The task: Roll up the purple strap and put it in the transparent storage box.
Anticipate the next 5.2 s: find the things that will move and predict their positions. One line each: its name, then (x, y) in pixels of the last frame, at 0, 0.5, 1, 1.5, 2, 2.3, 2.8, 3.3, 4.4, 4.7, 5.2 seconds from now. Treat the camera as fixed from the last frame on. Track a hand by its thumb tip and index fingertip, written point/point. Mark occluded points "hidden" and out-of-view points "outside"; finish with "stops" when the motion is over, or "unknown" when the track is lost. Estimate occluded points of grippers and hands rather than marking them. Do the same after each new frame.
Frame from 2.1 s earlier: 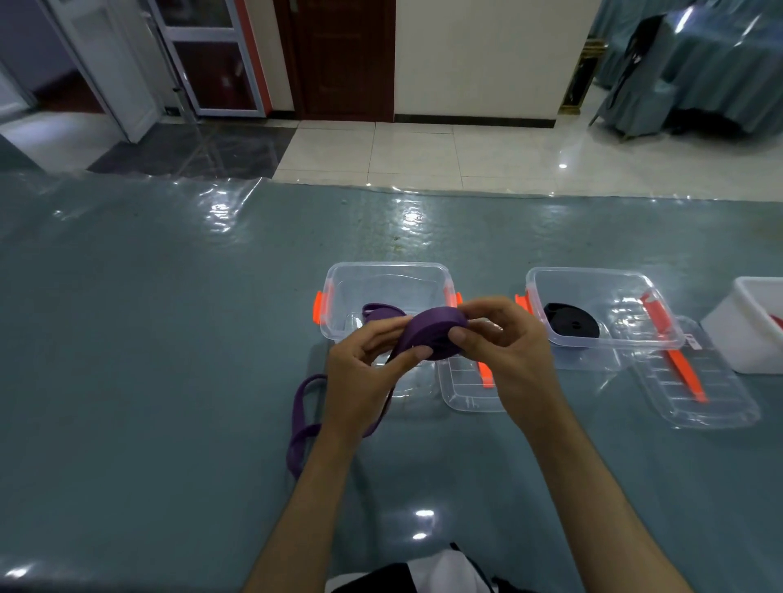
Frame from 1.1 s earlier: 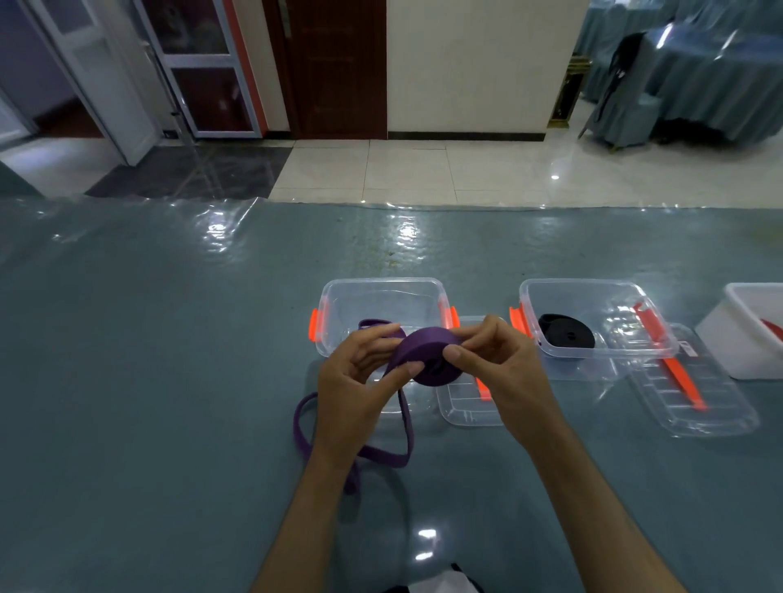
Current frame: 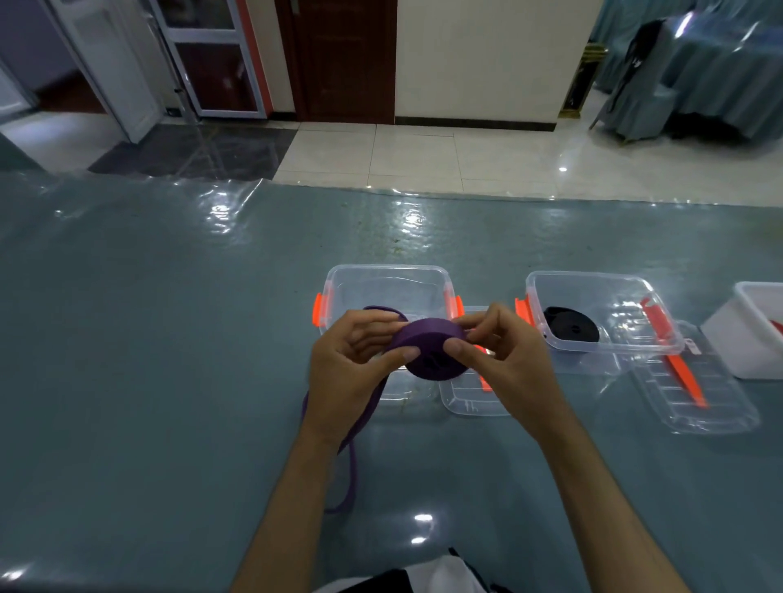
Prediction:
purple strap: (431, 348) (438, 348) (431, 346) (433, 362) (435, 378) (435, 381) (426, 385) (441, 410) (463, 419) (443, 402) (363, 358)
left hand: (417, 345)/(394, 313) (423, 350)/(405, 318) (412, 352)/(404, 318) (413, 336)/(411, 320) (427, 374)/(413, 339) (429, 369)/(409, 332) (410, 369)/(393, 350) (388, 389)/(377, 379) (450, 384)/(446, 389) (379, 370)/(380, 380) (280, 377)/(288, 397)
right hand: (451, 341)/(467, 338) (455, 333)/(466, 313) (450, 338)/(459, 317) (448, 349)/(462, 347) (438, 354)/(453, 351) (441, 351)/(453, 349) (428, 393)/(439, 359) (457, 428)/(468, 396) (469, 467)/(475, 436) (481, 445)/(483, 410) (456, 407)/(474, 376)

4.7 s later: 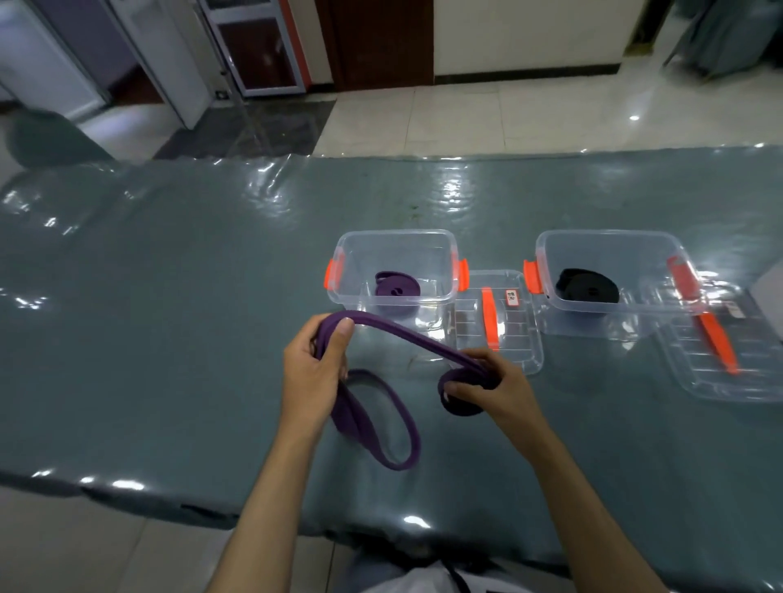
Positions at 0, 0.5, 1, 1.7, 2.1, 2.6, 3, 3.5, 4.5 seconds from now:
purple strap: (410, 348) (348, 311) (320, 396) (374, 333) (360, 352) (382, 346) (384, 322) (382, 298) (374, 278)
left hand: (344, 317)/(350, 326) (277, 326)/(289, 346) (338, 375)/(344, 334) (373, 334)/(373, 325) (364, 356)/(375, 327) (383, 359)/(385, 332) (388, 325)/(391, 302) (385, 306)/(379, 284) (365, 285)/(356, 271)
right hand: (448, 389)/(457, 359) (426, 354)/(450, 328) (362, 360)/(383, 321) (380, 324)/(384, 294) (379, 347)/(373, 315) (405, 339)/(420, 329) (398, 308)/(410, 308) (395, 283)/(378, 294) (381, 282)/(397, 280)

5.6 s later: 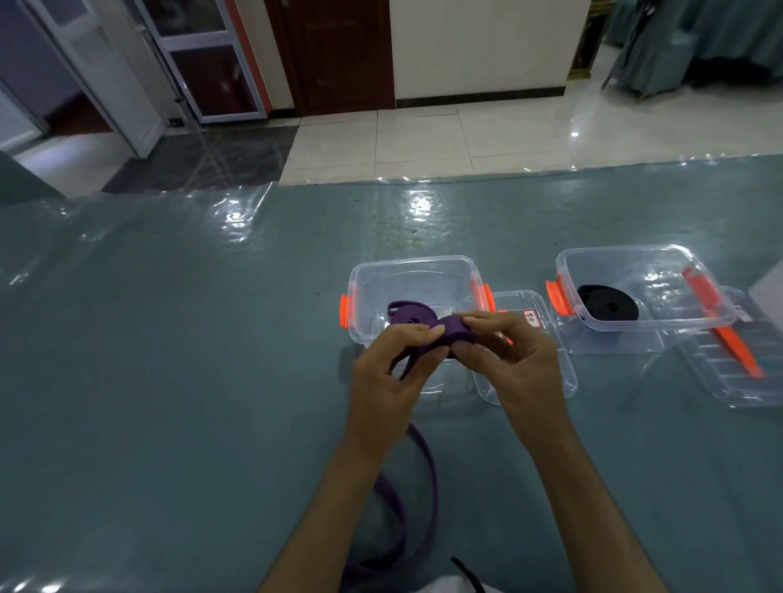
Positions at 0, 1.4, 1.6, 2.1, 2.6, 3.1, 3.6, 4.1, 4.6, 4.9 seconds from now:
purple strap: (450, 333) (447, 339) (448, 331) (443, 343) (452, 342) (460, 338) (452, 349) (446, 362) (455, 349) (443, 348)
left hand: (437, 348)/(434, 331) (438, 345)/(424, 321) (442, 349)/(429, 310) (437, 346)/(423, 319) (447, 351)/(432, 316) (450, 356)/(438, 310) (439, 355)/(428, 328) (435, 356)/(425, 336) (436, 347)/(422, 326) (428, 342)/(413, 319)
right hand: (459, 348)/(467, 326) (459, 332)/(472, 323) (465, 330)/(473, 321) (459, 333)/(468, 327) (462, 334)/(470, 318) (482, 333)/(480, 318) (468, 340)/(473, 336) (457, 351)/(472, 345) (472, 338)/(488, 325) (457, 346)/(480, 350)

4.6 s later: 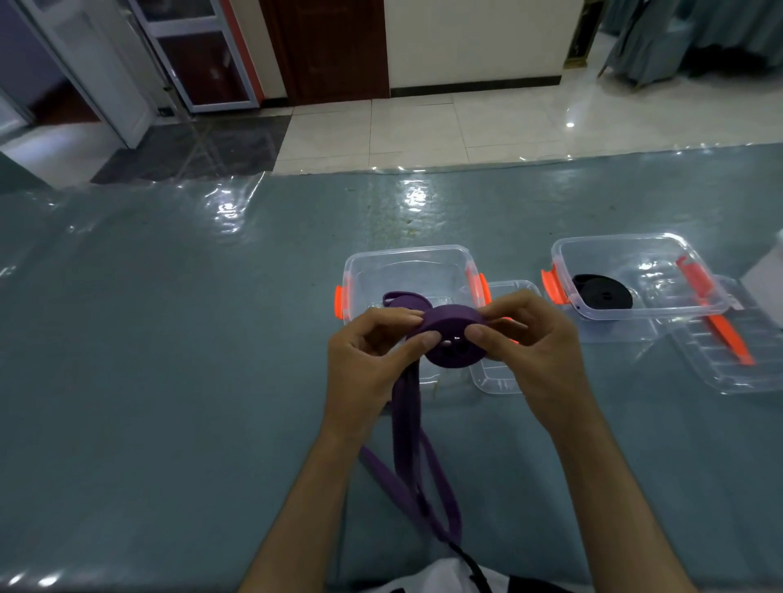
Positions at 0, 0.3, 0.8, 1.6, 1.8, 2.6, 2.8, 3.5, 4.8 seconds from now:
purple strap: (450, 336) (438, 336) (437, 339) (451, 326) (451, 321) (428, 331) (430, 345) (435, 350) (455, 316)
left hand: (431, 335)/(417, 314) (423, 330)/(407, 307) (420, 324)/(412, 311) (424, 332)/(414, 313) (425, 321)/(420, 299) (403, 329)/(395, 311) (412, 337)/(397, 317) (420, 342)/(406, 314) (373, 405)/(396, 372)
right hand: (467, 326)/(483, 313) (452, 334)/(476, 338) (454, 326)/(468, 317) (467, 321)/(488, 304) (471, 325)/(488, 318) (443, 338)/(456, 298) (443, 341)/(460, 324) (446, 334)/(453, 318) (470, 305)/(484, 276)

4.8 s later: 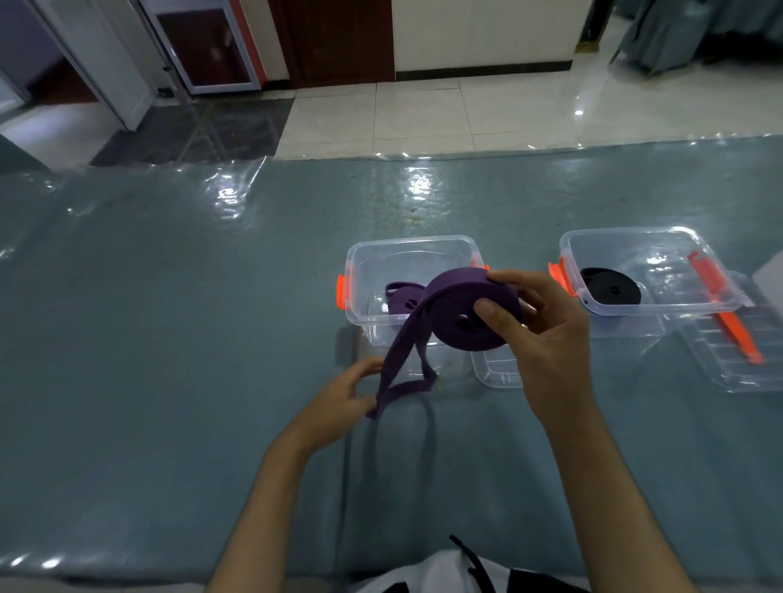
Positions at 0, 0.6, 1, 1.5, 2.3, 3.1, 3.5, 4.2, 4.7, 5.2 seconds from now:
purple strap: (462, 311) (467, 308) (482, 310) (488, 315) (459, 350) (438, 341) (438, 340) (439, 323) (449, 320) (433, 340)
left hand: (375, 399)/(399, 366) (348, 403)/(351, 399) (333, 417)/(332, 417) (324, 433)/(315, 444) (429, 343)/(422, 319) (419, 341)/(410, 307) (423, 324)/(414, 297) (413, 313)/(405, 287) (416, 308)/(411, 283) (402, 328)/(393, 300)
right hand: (480, 300)/(495, 270) (486, 297)/(503, 268) (494, 298)/(510, 273) (499, 302)/(516, 279) (460, 343)/(468, 308) (455, 344)/(478, 323) (462, 331)/(488, 318) (460, 319)/(485, 313) (469, 305)/(486, 268) (456, 332)/(480, 315)

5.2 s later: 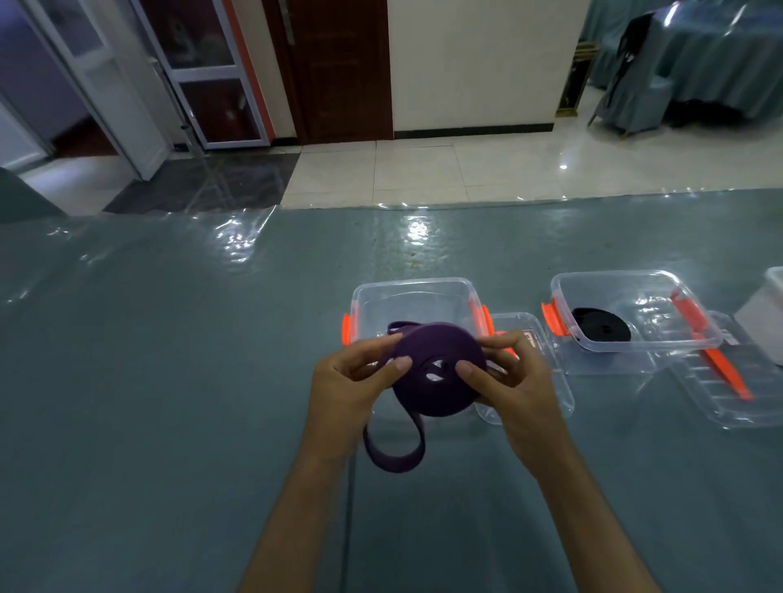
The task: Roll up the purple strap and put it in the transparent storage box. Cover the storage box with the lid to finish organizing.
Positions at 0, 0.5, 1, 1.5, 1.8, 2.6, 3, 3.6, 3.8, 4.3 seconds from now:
purple strap: (437, 369) (455, 385) (446, 360) (423, 313) (418, 316) (412, 332) stops
clear lid with orange handle: (519, 368) (519, 368) (519, 368) (519, 368) (519, 368) (519, 368) (519, 368) (515, 368) (516, 373) (532, 434)
left hand: (408, 360)/(399, 334) (422, 361)/(404, 347) (416, 354)/(401, 334) (402, 302)/(383, 304) (404, 304)/(387, 305) (400, 325)/(390, 323) (401, 325)/(396, 317) (389, 387)/(381, 343) (386, 390)/(381, 342) (375, 398)/(383, 347)
right hand: (457, 362)/(478, 347) (474, 369)/(499, 366) (456, 349)/(473, 322) (435, 311)/(451, 310) (435, 314)/(443, 320) (429, 333)/(434, 338) (489, 320)/(484, 310) (511, 368)/(514, 367) (509, 375)/(521, 363) (522, 439)/(533, 440)

